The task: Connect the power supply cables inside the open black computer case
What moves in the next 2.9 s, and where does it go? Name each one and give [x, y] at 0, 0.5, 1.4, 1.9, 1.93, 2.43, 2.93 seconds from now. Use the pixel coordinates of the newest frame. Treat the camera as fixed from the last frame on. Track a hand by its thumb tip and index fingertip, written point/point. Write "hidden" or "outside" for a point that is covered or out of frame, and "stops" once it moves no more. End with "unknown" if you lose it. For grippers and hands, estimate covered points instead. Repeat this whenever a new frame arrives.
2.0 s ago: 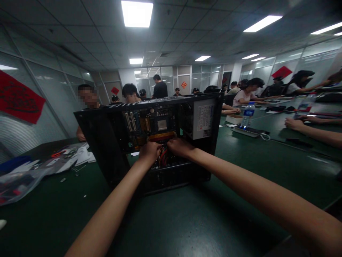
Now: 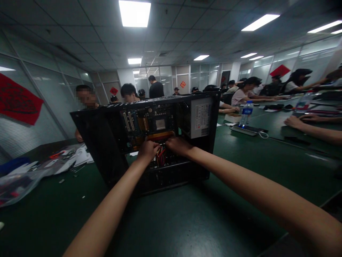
left hand: [160, 147]/[161, 147] [160, 146]/[162, 146] [160, 146]/[162, 145] [160, 145]/[162, 144] [160, 145]/[162, 144] [157, 145]/[158, 145] [147, 179]/[139, 177]
right hand: [169, 146]/[168, 147] [168, 145]/[167, 144] [168, 144]/[167, 144] [167, 143]/[165, 142] [167, 143]/[165, 142] [169, 145]/[167, 144] [184, 169]/[188, 165]

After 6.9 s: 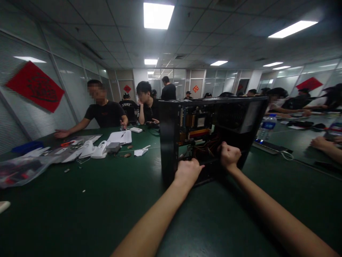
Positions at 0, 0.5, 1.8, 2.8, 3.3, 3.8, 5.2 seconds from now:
open black computer case: [207, 141] [168, 148] [145, 152] stops
multicolored power cable bundle with black connector: [208, 150] [208, 150] [168, 159] [170, 160] [169, 161] [171, 154] [176, 151]
thin yellow and black power cable: hidden [158, 157] [149, 154] [153, 149] hidden hidden [160, 168]
left hand: [203, 168]/[193, 166] [159, 177]/[151, 177] [137, 153]/[137, 157] [146, 149]/[141, 150] unknown
right hand: [223, 143]/[218, 151] [180, 163]/[182, 170] [171, 169]/[170, 166] [168, 172]/[171, 174] [169, 172]/[171, 173] [172, 157]/[173, 155] [195, 170]/[195, 172]

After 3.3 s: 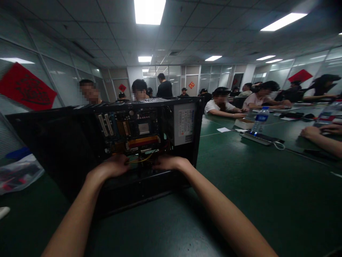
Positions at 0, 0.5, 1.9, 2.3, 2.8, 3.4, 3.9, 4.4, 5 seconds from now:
multicolored power cable bundle with black connector: [153, 160] [151, 153] [144, 152] [143, 138] [157, 148] [156, 146] [155, 147] [150, 162] [154, 168]
right hand: [153, 169]/[156, 170] [152, 156]/[154, 155] [154, 167]/[159, 169] [153, 154]/[154, 162] [149, 155]/[158, 167] [147, 145]/[151, 159] [144, 156]/[151, 166] [152, 145]/[145, 139] [145, 164]/[139, 159]

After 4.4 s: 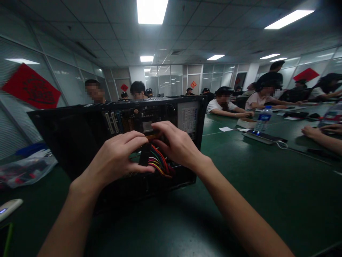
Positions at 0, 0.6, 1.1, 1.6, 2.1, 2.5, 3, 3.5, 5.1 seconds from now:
multicolored power cable bundle with black connector: [154, 157] [158, 163] [167, 159] [165, 155] [164, 156] [157, 147] [160, 151] [155, 151] [161, 154]
left hand: [152, 170]/[149, 144] [150, 163]/[150, 143] [155, 158]/[156, 145] [160, 159]/[162, 142] [161, 152]/[161, 139] [154, 144]/[151, 130] [157, 149]/[157, 135] [156, 147]/[155, 132] [164, 149]/[166, 146]
right hand: [156, 141]/[150, 136] [149, 159]/[144, 155] [159, 152]/[157, 152] [161, 150]/[154, 148] [161, 146]/[148, 142] [163, 154]/[154, 150] [157, 156]/[159, 160] [152, 149]/[160, 159] unknown

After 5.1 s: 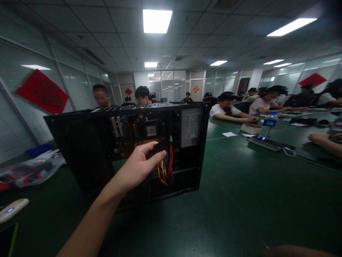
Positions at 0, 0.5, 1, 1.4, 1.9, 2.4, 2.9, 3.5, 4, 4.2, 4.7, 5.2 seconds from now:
multicolored power cable bundle with black connector: [165, 158] [167, 160] [164, 155] [156, 159] [159, 153] [155, 157] [153, 160] stops
left hand: [168, 153]/[171, 150] [172, 155]/[173, 152] [169, 151]/[167, 153] [159, 148]/[160, 147] [151, 153]/[154, 137] [148, 149]/[151, 146] [147, 154]/[149, 154] stops

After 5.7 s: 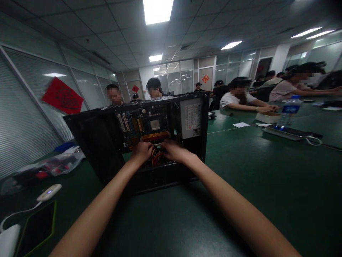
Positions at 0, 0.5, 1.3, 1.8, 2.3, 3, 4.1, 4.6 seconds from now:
right hand: [164, 153]/[162, 151] [162, 151]/[160, 149] [160, 145]/[159, 144] [161, 146]/[160, 144] [161, 143]/[160, 144] [162, 145]/[161, 144] [166, 145]/[164, 147] [167, 146]/[165, 146]

